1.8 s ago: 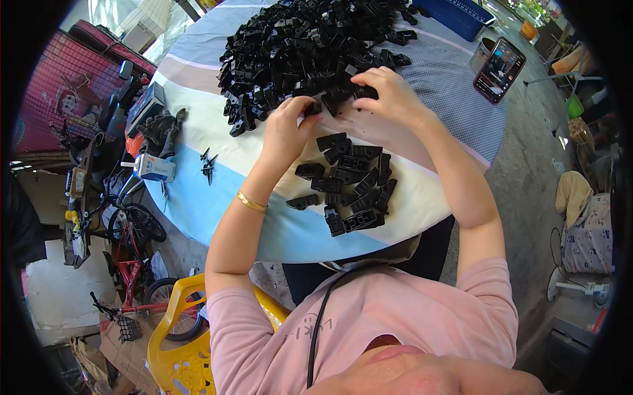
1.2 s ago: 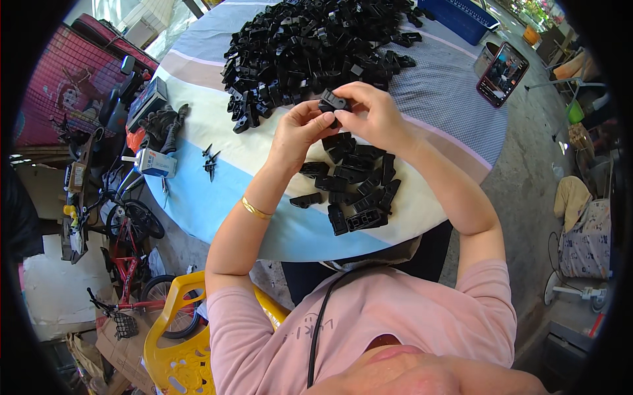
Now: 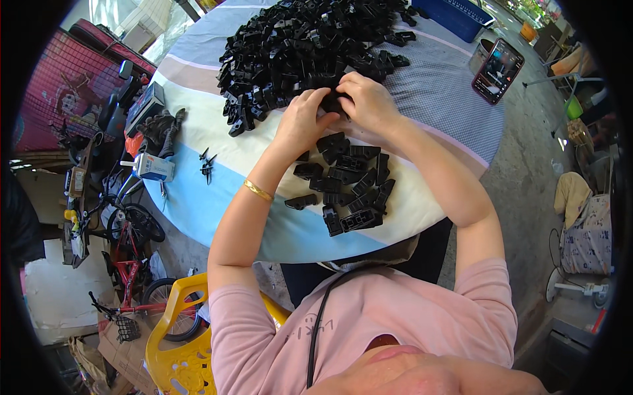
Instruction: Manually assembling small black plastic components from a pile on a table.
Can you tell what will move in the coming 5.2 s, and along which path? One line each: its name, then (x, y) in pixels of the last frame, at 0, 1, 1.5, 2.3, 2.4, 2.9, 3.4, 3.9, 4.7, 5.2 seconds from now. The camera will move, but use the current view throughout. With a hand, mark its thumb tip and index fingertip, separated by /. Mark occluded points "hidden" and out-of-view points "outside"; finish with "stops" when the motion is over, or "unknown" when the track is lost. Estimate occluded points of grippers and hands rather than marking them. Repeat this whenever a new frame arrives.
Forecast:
black plastic housing: (327, 104) (325, 105) (324, 107) (330, 148) hidden hidden hidden hidden hidden hidden
black plastic housing: hidden hidden hidden hidden hidden (307, 103) (331, 119) (328, 113) hidden hidden
black plastic insert: hidden hidden hidden hidden hidden (342, 110) (336, 99) (335, 99) hidden hidden
left hand: (331, 116)/(327, 95) (317, 107)/(325, 106) (325, 115)/(324, 109) (335, 154)/(332, 133) (337, 152)/(334, 131) (313, 111)/(302, 102) (324, 118)/(324, 99) (333, 129)/(325, 100) (337, 126)/(343, 118) (329, 110)/(322, 96)
right hand: (339, 98)/(338, 91) (330, 116)/(332, 95) (333, 120)/(328, 93) (340, 97)/(328, 80) (334, 108)/(320, 95) (344, 117)/(338, 92) (343, 122)/(332, 87) (335, 112)/(334, 91) (371, 88)/(373, 76) (375, 91)/(376, 79)

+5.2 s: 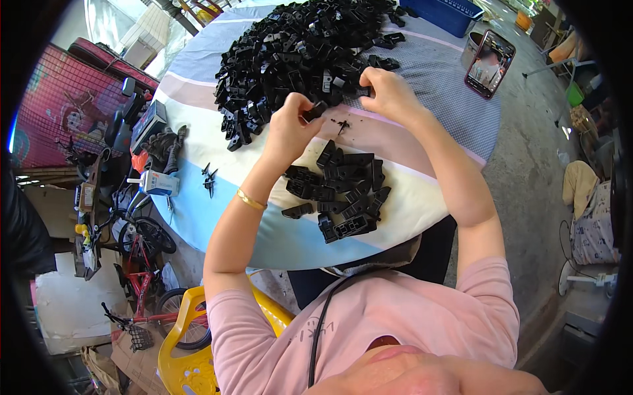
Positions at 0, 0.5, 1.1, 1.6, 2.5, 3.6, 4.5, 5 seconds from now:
black plastic housing: (315, 111) (303, 115) (319, 119) (307, 120) (346, 183) stops
black plastic insert: (364, 91) (322, 110) (320, 110) hidden hidden hidden hidden hidden
black plastic housing: hidden hidden hidden hidden (299, 107) (313, 112) hidden hidden
black plastic insert: hidden hidden hidden hidden (332, 93) (319, 104) hidden hidden
left hand: (318, 120)/(310, 107) (309, 120)/(310, 105) (315, 126)/(313, 111) (307, 123)/(305, 107) (303, 110)/(295, 101) (321, 127)/(310, 104) (329, 144)/(330, 136) (313, 109)/(321, 93)
right hand: (364, 97)/(364, 85) (333, 111)/(318, 104) (332, 114)/(326, 109) (326, 109)/(314, 99) (332, 107)/(332, 80) (325, 116)/(321, 97) (342, 90)/(344, 77) (348, 96)/(345, 86)

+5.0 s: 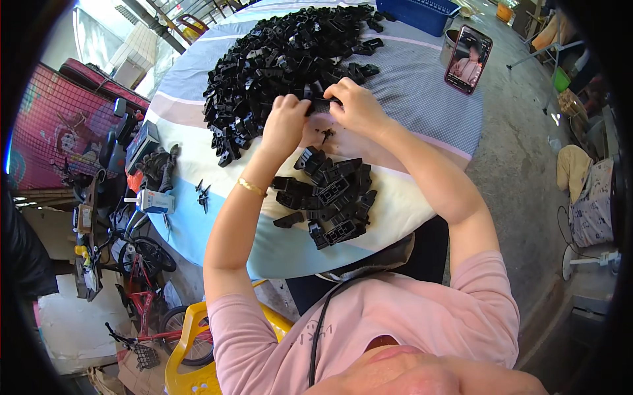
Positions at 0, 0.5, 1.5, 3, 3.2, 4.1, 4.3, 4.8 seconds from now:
black plastic housing: (308, 108) (295, 116) (305, 119) hidden hidden hidden hidden hidden
black plastic insert: (322, 104) (301, 107) (307, 110) hidden hidden hidden hidden hidden
black plastic insert: hidden hidden hidden hidden (332, 93) (308, 119) hidden hidden
left hand: (299, 120)/(305, 104) (295, 122)/(294, 108) (300, 126)/(296, 105) (296, 116)/(280, 112) (285, 117)/(276, 111) (301, 126)/(295, 110) (294, 130)/(288, 113) (308, 140)/(309, 116)
right hand: (332, 105)/(328, 95) (313, 107)/(307, 107) (318, 116)/(324, 119) (343, 100)/(332, 89) (332, 102)/(331, 87) (305, 128)/(308, 115) (305, 130)/(305, 119) (306, 107)/(305, 93)

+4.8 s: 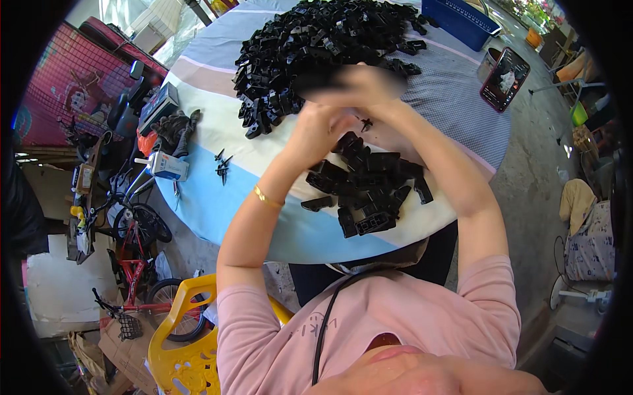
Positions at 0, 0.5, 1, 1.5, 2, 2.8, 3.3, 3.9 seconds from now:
left hand: (348, 126)/(353, 102) (340, 115)/(335, 100) (329, 97)/(337, 115) (333, 102)/(332, 87) (337, 105)/(328, 87) (329, 109)/(322, 96) (333, 118)/(330, 102) (335, 109)/(336, 96)
right hand: (343, 93)/(344, 80) (358, 99)/(354, 85) (347, 113)/(342, 91) (346, 106)/(342, 86) (343, 109)/(338, 82) (333, 116)/(327, 106) (346, 106)/(343, 91) (350, 104)/(347, 86)

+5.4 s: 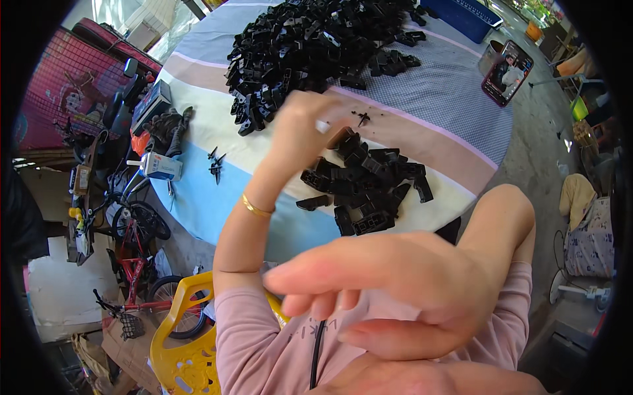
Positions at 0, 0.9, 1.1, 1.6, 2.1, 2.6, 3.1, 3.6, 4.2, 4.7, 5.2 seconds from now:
black plastic housing: hidden (300, 94) (308, 90) (316, 97) (326, 109) (348, 112) hidden hidden hidden hidden hidden
black plastic insert: hidden (350, 83) (347, 88) (333, 93) hidden hidden hidden hidden hidden hidden hidden
black plastic housing: hidden hidden hidden hidden hidden hidden (330, 98) (330, 103) (328, 96) (358, 145) hidden
black plastic insert: hidden hidden hidden hidden hidden hidden (361, 62) (340, 95) (341, 91) hidden hidden
black plastic insert: hidden hidden hidden hidden hidden hidden hidden hidden hidden (393, 66) (343, 95)
left hand: (344, 129)/(333, 106) (296, 105)/(294, 82) (307, 97)/(306, 77) (305, 93)/(314, 87) (318, 99)/(326, 98) (338, 127)/(343, 107) (337, 106)/(326, 90) (332, 111)/(330, 95) (329, 100)/(327, 86) (367, 148)/(368, 129) (320, 117)/(308, 103)
right hand: (347, 332)/(282, 267) (359, 86)/(363, 84) (354, 96)/(358, 92) (345, 92)/(339, 75) (336, 113)/(324, 94) (361, 77)/(354, 58) (361, 66)/(358, 51) (346, 91)/(337, 91) (335, 99)/(335, 93) (398, 71)/(391, 62) (354, 93)/(349, 87)

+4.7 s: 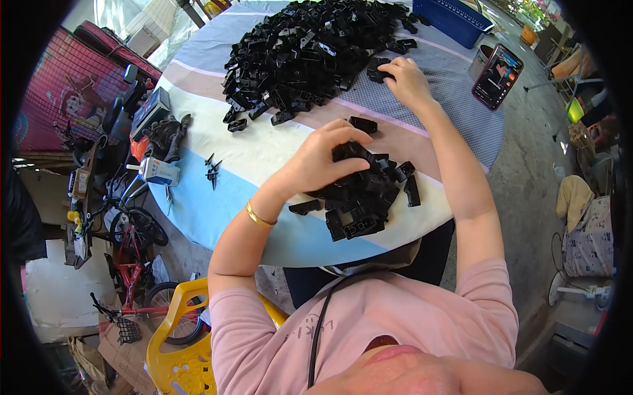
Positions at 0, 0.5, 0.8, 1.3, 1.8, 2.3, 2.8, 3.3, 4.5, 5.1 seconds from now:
black plastic housing: hidden (309, 117) (327, 114) (315, 107) hidden hidden hidden hidden hidden hidden
black plastic insert: (384, 74) (334, 103) (325, 106) hidden hidden hidden hidden hidden hidden hidden
black plastic housing: hidden hidden hidden hidden hidden (308, 108) (318, 117) (329, 122) hidden hidden
black plastic insert: hidden hidden hidden hidden (387, 65) (329, 93) hidden hidden hidden hidden
left hand: (357, 153)/(358, 136) (313, 125)/(301, 111) (329, 123)/(317, 109) (319, 112)/(314, 91) (314, 119)/(324, 101) (299, 97)/(311, 93) (306, 100)/(321, 103) (335, 131)/(340, 112) (319, 107)/(322, 91) (317, 107)/(317, 92)
right hand: (389, 79)/(382, 70) (345, 101)/(340, 95) (339, 105)/(335, 100) (336, 94)/(329, 80) (386, 66)/(393, 67) (342, 98)/(334, 80) (334, 117)/(319, 102) (356, 81)/(350, 55) (333, 85)/(327, 89) (327, 111)/(325, 98)

